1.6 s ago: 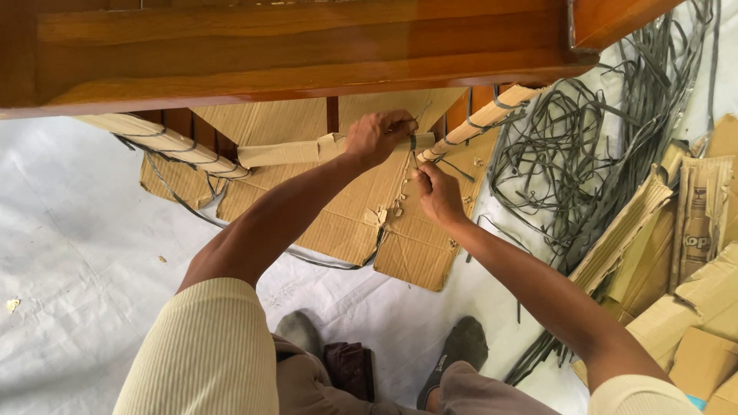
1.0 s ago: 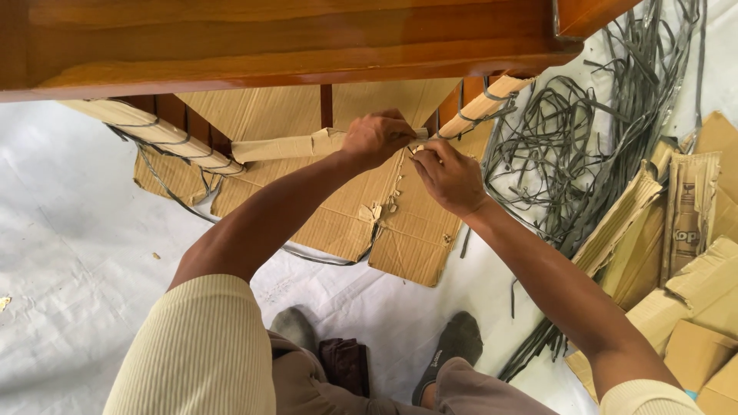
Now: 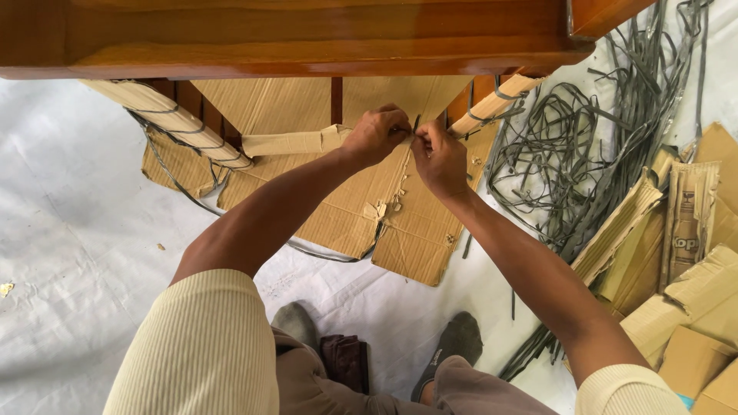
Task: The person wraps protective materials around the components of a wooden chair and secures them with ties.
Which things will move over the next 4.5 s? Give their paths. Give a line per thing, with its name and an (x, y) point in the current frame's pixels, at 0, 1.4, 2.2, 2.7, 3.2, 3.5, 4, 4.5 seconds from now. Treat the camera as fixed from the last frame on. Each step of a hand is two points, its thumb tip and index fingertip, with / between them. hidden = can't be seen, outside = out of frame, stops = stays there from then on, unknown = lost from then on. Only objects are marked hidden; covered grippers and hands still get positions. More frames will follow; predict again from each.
left hand: (405, 133)/(406, 128) (413, 131)/(409, 128) (409, 117)/(400, 116) (409, 125)/(406, 123) (403, 131)/(406, 127) stops
right hand: (415, 136)/(420, 134) (417, 141)/(412, 144) (420, 154)/(416, 151) (409, 139)/(407, 135) (412, 138)/(411, 137) (407, 137)/(414, 138) (409, 132)/(416, 132) (410, 139)/(411, 137)

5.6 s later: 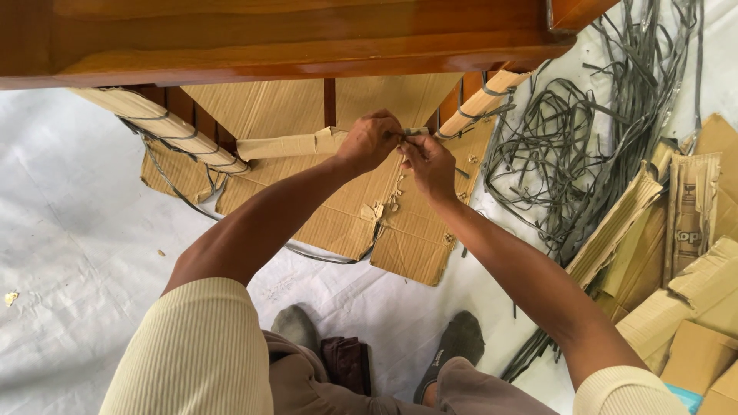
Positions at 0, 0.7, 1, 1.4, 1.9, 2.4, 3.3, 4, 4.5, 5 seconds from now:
dark grey tie strip: hidden hidden hidden hidden (489, 168) (491, 170) (496, 174) (438, 162) (415, 167) (411, 189)
left hand: (397, 135)/(398, 135) (398, 133)/(398, 131) (397, 131)/(398, 129) (419, 171)/(431, 146) (441, 215)/(444, 208) (431, 208)/(431, 202) (420, 211)/(421, 203) (415, 198)/(412, 185) (402, 180)/(400, 182) (399, 205)/(399, 208)
right hand: (405, 143)/(402, 141) (409, 159)/(409, 160) (407, 168)/(408, 169) (436, 207)/(438, 202) (492, 183)/(493, 161) (494, 186)/(491, 166) (497, 194)/(492, 171) (425, 209)/(425, 180) (412, 223)/(402, 211) (433, 161)/(418, 165)

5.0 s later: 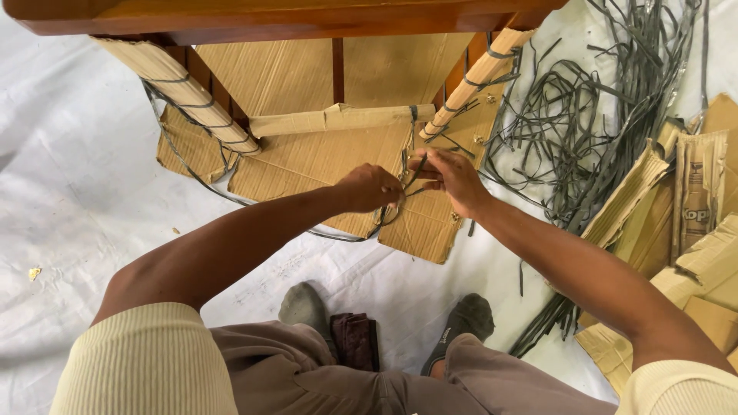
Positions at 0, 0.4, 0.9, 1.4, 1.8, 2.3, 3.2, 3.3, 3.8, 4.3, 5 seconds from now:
dark grey tie strip: (409, 181) (398, 191) (384, 194) (375, 157) (372, 163) (371, 167) (359, 125) (360, 117) (368, 122) (359, 125) (360, 128)
left hand: (398, 197)/(399, 200) (381, 221)/(377, 223) (362, 156)/(353, 156) (361, 123)/(358, 116) (367, 118)/(363, 120) (374, 122)/(370, 119) (357, 116)/(353, 114) (356, 116)/(352, 115) (360, 126)/(359, 119) (356, 113)/(351, 114) (358, 109)/(352, 109)
right hand: (431, 153)/(417, 157) (398, 163)/(389, 173) (381, 191)/(372, 203) (373, 149)/(364, 148) (368, 142)/(363, 147) (367, 145)/(362, 150) (366, 141)/(366, 149) (367, 116)/(369, 132) (368, 89)/(362, 106) (363, 147)/(367, 152) (355, 140)/(353, 151)

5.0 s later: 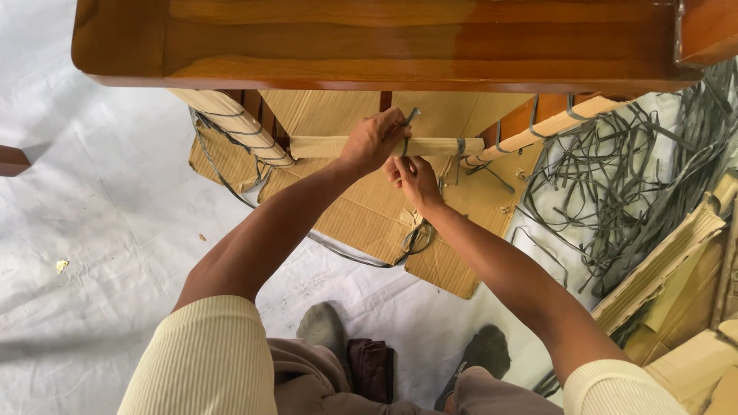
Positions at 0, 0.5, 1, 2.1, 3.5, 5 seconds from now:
right hand: (396, 156)/(392, 166) (396, 170)/(402, 173) (408, 167)/(414, 165) (409, 154)/(415, 151) (398, 174)/(400, 170) (411, 142)/(412, 137)

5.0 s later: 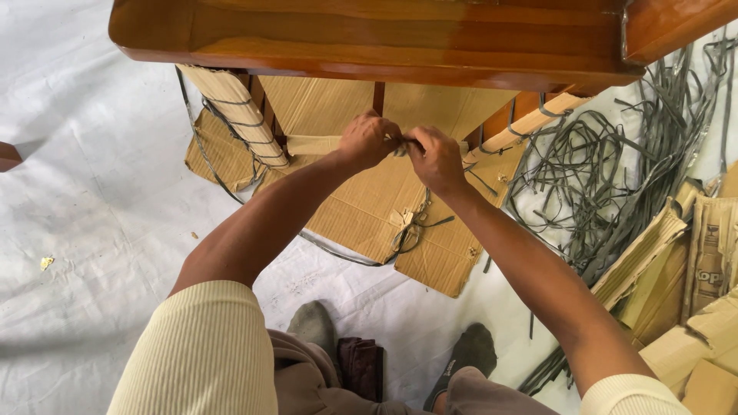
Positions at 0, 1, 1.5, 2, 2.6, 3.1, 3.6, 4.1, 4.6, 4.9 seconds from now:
left hand: (400, 143)/(397, 141) (397, 136)/(396, 136) (395, 137)/(397, 136) (401, 150)/(398, 136) (400, 143)/(394, 138) (394, 141)/(386, 141) (386, 134)/(380, 138) (388, 129)/(385, 134) (388, 127)/(386, 130) (379, 132)/(386, 130)
right hand: (407, 142)/(408, 137) (404, 144)/(405, 139) (402, 145)/(409, 144) (404, 136)/(401, 147) (401, 138)/(396, 145) (400, 147)/(399, 148) (401, 156)/(408, 157) (399, 155)/(406, 159) (405, 158)/(410, 162) (406, 153)/(405, 155)

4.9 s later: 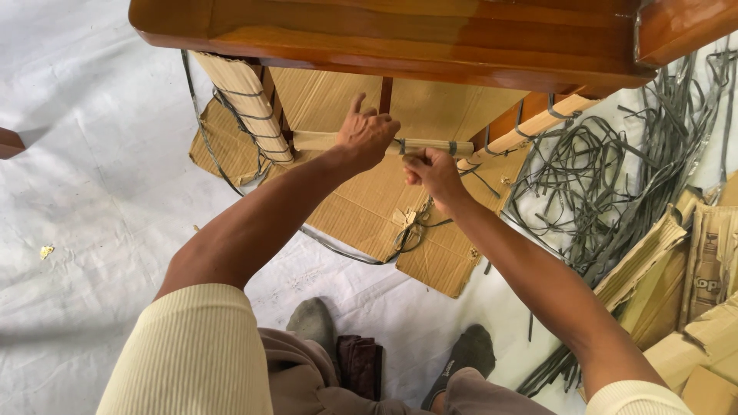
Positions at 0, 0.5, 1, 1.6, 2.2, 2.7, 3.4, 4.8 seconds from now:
left hand: (381, 136)/(387, 134) (401, 150)/(401, 152) (400, 140)/(397, 138) (399, 142)/(400, 140) (400, 143)/(398, 142) (399, 143)/(396, 142) (397, 146)/(394, 145) (394, 142)/(392, 139)
right hand: (407, 157)/(406, 160) (407, 145)/(403, 144) stops

